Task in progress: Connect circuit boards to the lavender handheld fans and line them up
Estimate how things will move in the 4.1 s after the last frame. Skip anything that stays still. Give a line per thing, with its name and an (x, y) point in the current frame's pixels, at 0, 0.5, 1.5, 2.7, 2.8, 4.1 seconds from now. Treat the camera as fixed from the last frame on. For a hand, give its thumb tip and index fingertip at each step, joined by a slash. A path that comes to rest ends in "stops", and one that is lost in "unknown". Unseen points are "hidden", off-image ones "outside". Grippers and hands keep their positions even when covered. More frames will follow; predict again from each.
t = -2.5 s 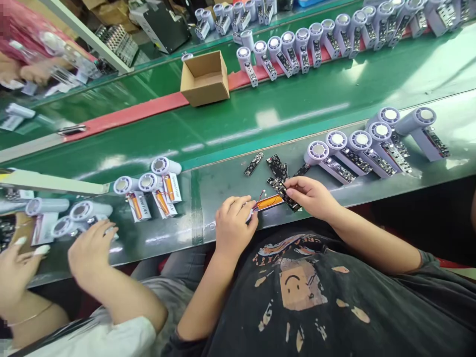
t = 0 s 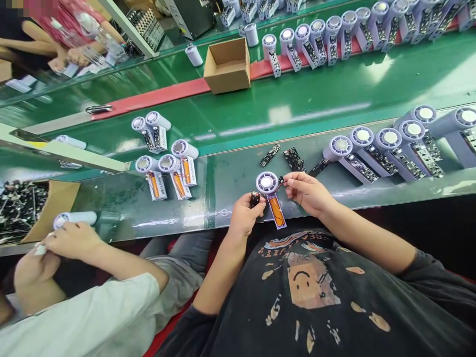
lavender handheld fan: (271, 195) (270, 193) (270, 194) (266, 187) (266, 186) (268, 192)
black circuit board: (255, 200) (253, 199) (252, 202) (253, 210) (253, 210) (257, 208)
left hand: (268, 202)/(261, 201) (271, 203)/(260, 199) (256, 198)/(257, 195) (254, 211)/(262, 199) (254, 211)/(262, 200) (259, 213)/(257, 196)
right hand: (287, 182)/(284, 179) (267, 200)/(264, 200) (266, 198)/(266, 200) (265, 198)/(267, 207) (265, 198)/(267, 207) (272, 203)/(265, 206)

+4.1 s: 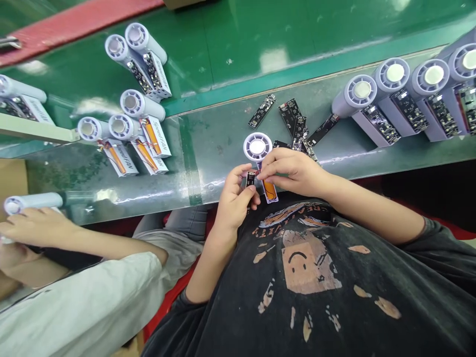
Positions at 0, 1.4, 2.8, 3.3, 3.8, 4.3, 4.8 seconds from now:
left hand: (253, 187)/(248, 166) (253, 178)/(245, 168) (252, 174)/(247, 166) (254, 178)/(252, 167) (251, 179)/(246, 167) (257, 182)/(257, 172) (252, 176)/(256, 178)
right hand: (267, 174)/(259, 179) (260, 170)/(257, 176) (260, 165)/(259, 171) (260, 165)/(261, 172) (270, 163)/(263, 161) (265, 175)/(262, 180) (261, 175)/(259, 179)

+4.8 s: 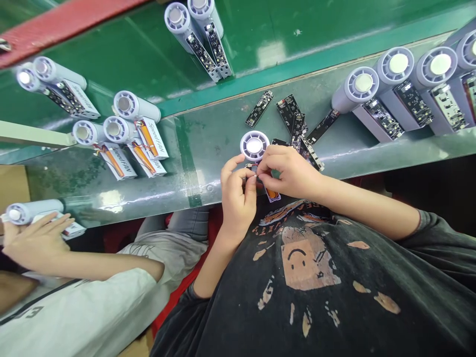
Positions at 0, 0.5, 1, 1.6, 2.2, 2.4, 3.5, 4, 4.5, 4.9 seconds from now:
black circuit board: (248, 175) (251, 172) (253, 171) (246, 179) (248, 179) (247, 177) (275, 180) (281, 179) (276, 170) (268, 166)
left hand: (251, 176)/(255, 177) (252, 176)/(248, 167) (252, 176)/(251, 167) (253, 178)/(254, 168) (257, 176)/(260, 167) (249, 177)/(252, 164) (267, 174)/(270, 157) (254, 172)/(257, 172) (250, 165)/(252, 155) (247, 161)/(247, 155)
right hand: (260, 174)/(258, 179) (256, 164)/(261, 172) (258, 161)/(262, 173) (258, 162)/(258, 168) (261, 160)/(259, 166) (262, 160)/(261, 155) (269, 181)/(261, 180) (276, 179)/(273, 183) (271, 169)/(269, 173) (267, 171)/(269, 172)

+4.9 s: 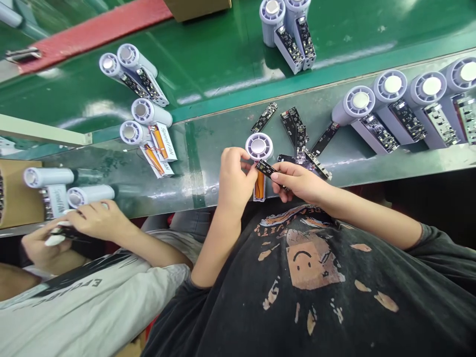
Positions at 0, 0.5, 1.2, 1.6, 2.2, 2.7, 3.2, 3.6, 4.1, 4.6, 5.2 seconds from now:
lavender handheld fan: (260, 161) (262, 162) (265, 162) (267, 161) (270, 161) (264, 157) (263, 158) (262, 159) (263, 158) (264, 160) (265, 162)
black circuit board: (271, 173) (275, 169) (280, 169) (287, 171) (285, 162) (278, 158) (278, 161) (276, 161) (278, 158) (276, 161) (279, 165)
left hand: (251, 167)/(251, 161) (254, 178)/(261, 168) (254, 171)/(256, 145) (264, 165)/(269, 127) (262, 159)/(261, 131) (259, 166)/(254, 133) (258, 168)/(252, 138) (258, 168)/(251, 138) (259, 169)/(253, 138) (261, 170)/(251, 137) (263, 173)/(256, 142)
right hand: (269, 177)/(271, 178) (272, 171)/(278, 177) (276, 170)/(281, 175) (281, 166)/(283, 170) (281, 170)/(276, 155) (282, 165)/(277, 158) (287, 169)/(283, 165) (282, 169)/(279, 164) (286, 168)/(281, 165) (286, 167)/(279, 164) (280, 173)/(273, 154)

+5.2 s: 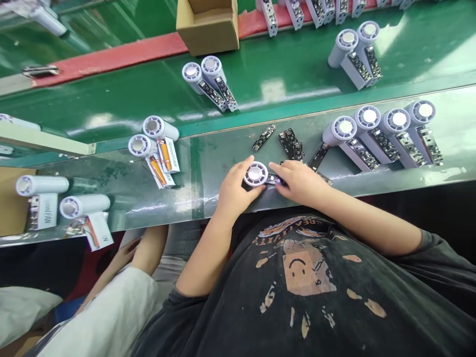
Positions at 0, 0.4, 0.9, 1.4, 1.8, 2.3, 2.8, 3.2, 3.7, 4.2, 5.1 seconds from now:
lavender handheld fan: (264, 177) (264, 174) (284, 156) (345, 167) (327, 153) (330, 145) (336, 144) stops
black circuit board: (276, 179) (274, 180) (298, 165) (354, 180) (338, 163) (340, 153) (349, 158) stops
lavender handheld fan: (149, 157) (149, 157) (149, 157) (149, 157) (149, 157) (149, 157) (149, 157) (146, 156) (210, 171) (247, 175) (255, 179)
black circuit board: hidden hidden hidden hidden hidden hidden hidden (290, 170) (293, 174) (297, 169) (274, 214)
left hand: (262, 186)/(256, 159) (262, 188)/(238, 152) (252, 177)/(239, 152) (310, 188)/(313, 170) (282, 189)/(285, 176) (283, 190)/(285, 177) (292, 197)/(297, 177) (178, 168)/(158, 156) (232, 189)/(231, 172) (245, 189)/(244, 172) (267, 214)/(265, 201)
right hand: (278, 186)/(271, 170) (272, 184)/(274, 174) (292, 172)/(292, 158) (346, 181)/(345, 171) (332, 166)/(339, 151) (334, 158)/(343, 136) (302, 200)/(294, 181) (293, 181)/(286, 168) (299, 180)/(294, 167) (307, 183)/(299, 178) (293, 204)/(284, 207)

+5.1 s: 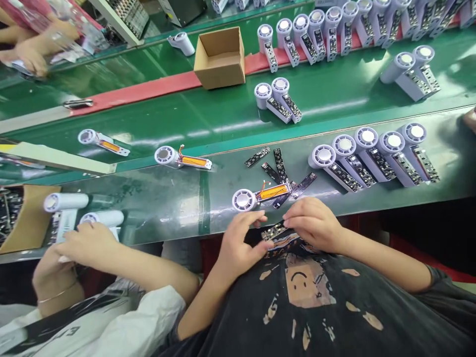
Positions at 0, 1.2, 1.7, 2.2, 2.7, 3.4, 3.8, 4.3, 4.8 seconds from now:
lavender handheld fan: (257, 197) (240, 202) (241, 202) (240, 201) (242, 199) (244, 206) stops
black circuit board: (275, 231) (231, 225) (230, 221) (233, 220) (233, 221) (236, 217) (233, 222) (234, 221) (230, 219)
left hand: (268, 231)/(266, 218) (240, 223)/(237, 220) (241, 215)/(238, 219) (234, 222)/(236, 214) (235, 224)/(237, 212) (236, 221)/(237, 210) (238, 223)/(237, 213) (240, 219)/(238, 213) (236, 218)/(235, 211)
right hand: (293, 222)/(284, 224) (244, 216)/(245, 217) (243, 213)/(243, 216) (240, 213)/(244, 217) (239, 211)/(246, 216) (240, 209)/(241, 207) (265, 223)/(252, 221) (244, 213)/(245, 214) (260, 215)/(254, 218)

